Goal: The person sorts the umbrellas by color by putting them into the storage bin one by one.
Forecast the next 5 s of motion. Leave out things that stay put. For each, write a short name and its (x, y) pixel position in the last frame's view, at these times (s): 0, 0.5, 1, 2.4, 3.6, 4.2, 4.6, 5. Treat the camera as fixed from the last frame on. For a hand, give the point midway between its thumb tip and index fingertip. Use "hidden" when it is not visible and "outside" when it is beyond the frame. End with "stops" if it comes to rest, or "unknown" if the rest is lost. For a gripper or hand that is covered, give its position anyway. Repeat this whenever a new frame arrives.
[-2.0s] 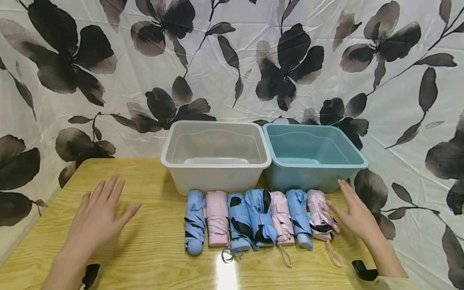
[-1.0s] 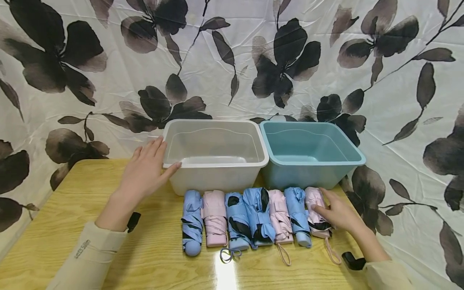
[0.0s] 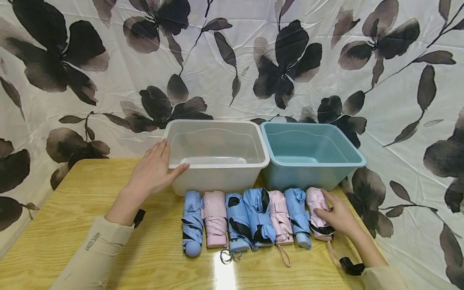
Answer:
pink folded umbrella with black lining: (319, 213) (332, 204) (333, 161) (284, 136) (276, 151) stops
right hand: (310, 198) (325, 188) (330, 147) (277, 125) (263, 149) (262, 152) (264, 142) (280, 143)

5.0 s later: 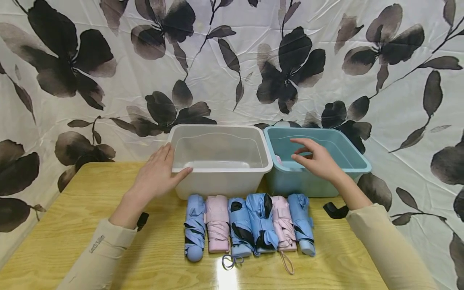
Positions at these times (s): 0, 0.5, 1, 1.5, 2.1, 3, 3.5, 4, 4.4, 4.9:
slim blue folded umbrella: (302, 223) (302, 223) (302, 223) (302, 223) (303, 223) (301, 194) (282, 164) (258, 142) (240, 134) (219, 144)
right hand: (283, 147) (300, 175) (291, 200) (287, 202) (293, 203) (299, 176) (282, 148) (257, 126) (237, 118) (212, 132)

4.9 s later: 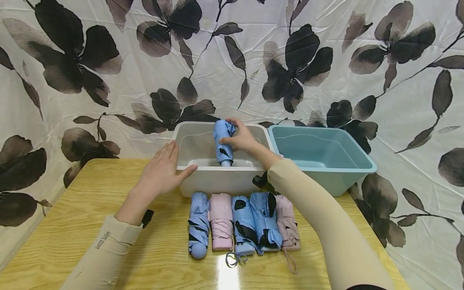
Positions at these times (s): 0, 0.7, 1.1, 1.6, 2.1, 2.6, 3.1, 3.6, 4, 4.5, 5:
slim blue folded umbrella: (224, 143) (223, 154) (221, 156) (217, 161) stops
right hand: (217, 130) (213, 150) (213, 154) (212, 159) (213, 156) (215, 145) (244, 144) (284, 164) (288, 188) (277, 203) (274, 205)

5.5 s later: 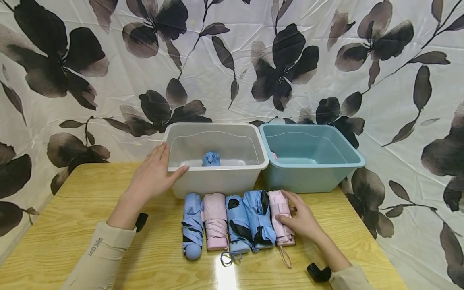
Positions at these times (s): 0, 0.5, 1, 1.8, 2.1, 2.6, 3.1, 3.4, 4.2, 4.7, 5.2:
pink folded umbrella: (281, 217) (286, 213) (296, 199) (309, 153) (309, 140) (303, 131) (294, 144) (290, 150) (282, 157) stops
right hand: (272, 201) (280, 199) (294, 187) (309, 143) (308, 128) (299, 119) (286, 133) (280, 142) (275, 155) (274, 159) (275, 152)

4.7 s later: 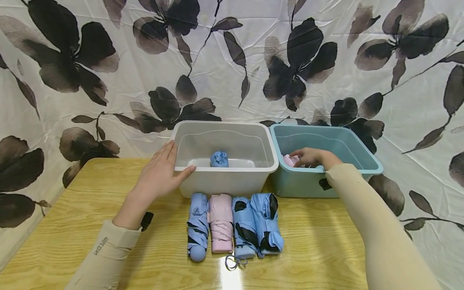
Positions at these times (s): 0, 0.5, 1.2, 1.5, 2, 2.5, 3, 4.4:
thick blue and black folded umbrella: (267, 223) (267, 223) (267, 223) (267, 223) (267, 223) (267, 223) (268, 224) (272, 209)
right hand: (284, 161) (285, 154) (287, 151) (284, 168) (264, 200) (256, 208) (256, 209) (269, 199)

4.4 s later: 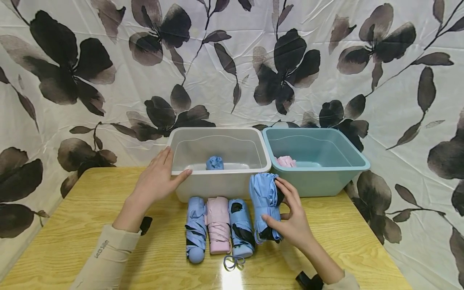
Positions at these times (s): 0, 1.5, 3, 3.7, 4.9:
thick blue and black folded umbrella: (266, 208) (261, 161) (234, 156) (228, 162) (232, 162)
right hand: (262, 198) (258, 152) (223, 149) (219, 159) (222, 150)

